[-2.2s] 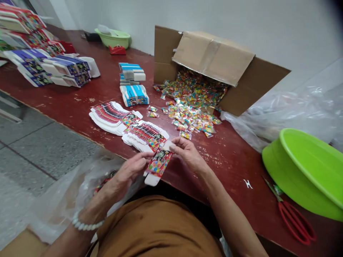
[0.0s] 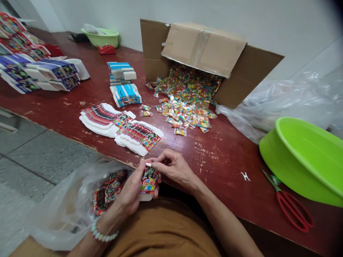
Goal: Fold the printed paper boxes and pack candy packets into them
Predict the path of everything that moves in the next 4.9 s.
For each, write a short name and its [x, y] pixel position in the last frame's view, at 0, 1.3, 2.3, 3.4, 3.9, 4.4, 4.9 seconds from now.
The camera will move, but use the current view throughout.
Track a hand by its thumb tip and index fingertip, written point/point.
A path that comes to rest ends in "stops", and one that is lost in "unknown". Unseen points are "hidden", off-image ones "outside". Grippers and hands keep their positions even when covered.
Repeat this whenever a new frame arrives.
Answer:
colorful printed paper box: [149, 181] [125, 213] [143, 184] [137, 187] hidden hidden hidden
colorful printed paper box: [151, 141] [151, 141] [151, 141] [151, 141] [151, 143] [143, 176] [138, 176]
left hand: [147, 158]/[159, 162] [125, 225]/[129, 209] [142, 164]/[153, 170] [140, 163]/[147, 161] [116, 167]/[115, 157] [144, 174]/[157, 170] [153, 176]/[152, 179]
right hand: [151, 164]/[155, 167] [175, 143]/[179, 143] unknown

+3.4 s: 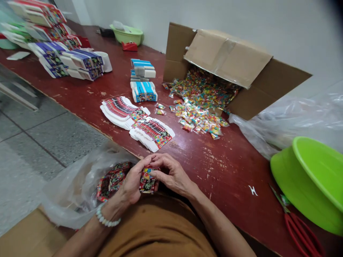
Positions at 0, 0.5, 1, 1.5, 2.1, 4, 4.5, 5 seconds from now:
colorful printed paper box: [162, 139] [162, 140] [157, 169] [152, 168] [153, 172] hidden hidden [149, 187]
left hand: [153, 157]/[158, 156] [130, 157]/[129, 147] [161, 167]/[169, 166] [167, 170]/[164, 174] [159, 175]/[156, 166] unknown
right hand: [151, 171]/[150, 169] [163, 138]/[172, 133] [167, 147]/[168, 148] [160, 159]/[159, 149] [154, 159]/[154, 156] unknown

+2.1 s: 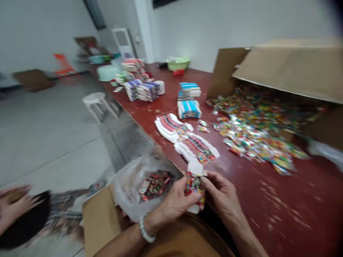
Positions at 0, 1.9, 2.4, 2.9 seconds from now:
colorful printed paper box: [195, 187] hidden hidden [190, 202]

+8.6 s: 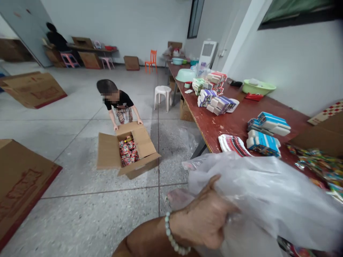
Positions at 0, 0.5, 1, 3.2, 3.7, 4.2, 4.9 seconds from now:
colorful printed paper box: hidden hidden [201, 200] hidden [203, 194] [216, 197] [247, 204]
translucent plastic bag of boxes: hidden [197, 185] [187, 191] hidden [185, 178] stops

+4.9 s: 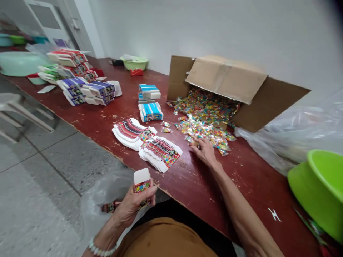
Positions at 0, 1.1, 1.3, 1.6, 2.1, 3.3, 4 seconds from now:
colorful printed paper box: [143, 190] [161, 195] [163, 194] [162, 204] [159, 201] hidden hidden
small candy packet: [193, 143] [167, 186] hidden hidden hidden hidden hidden
left hand: [159, 186]/[153, 190] [179, 201]/[171, 198] [180, 198]/[171, 196] [162, 178]/[171, 193] [157, 168]/[173, 173] unknown
right hand: [193, 145]/[193, 140] [167, 181]/[167, 178] [166, 181]/[163, 181] [166, 185]/[163, 178] [162, 187]/[162, 190] [177, 164]/[177, 155] [175, 156]/[181, 150]

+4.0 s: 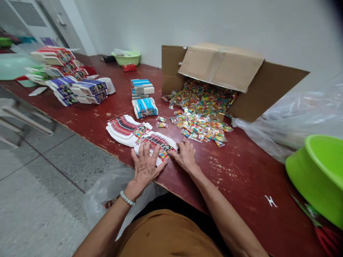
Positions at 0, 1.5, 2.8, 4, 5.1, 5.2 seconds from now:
colorful printed paper box: [165, 151] [160, 177] [156, 186] [150, 218] [168, 194] [169, 195]
left hand: [164, 161]/[158, 146] [174, 177]/[170, 174] [155, 162]/[167, 175] [149, 220]/[146, 214] [169, 171]/[173, 172] [171, 172]/[171, 167]
right hand: [170, 150]/[176, 145] [161, 163]/[159, 164] [161, 167]/[160, 169] unknown

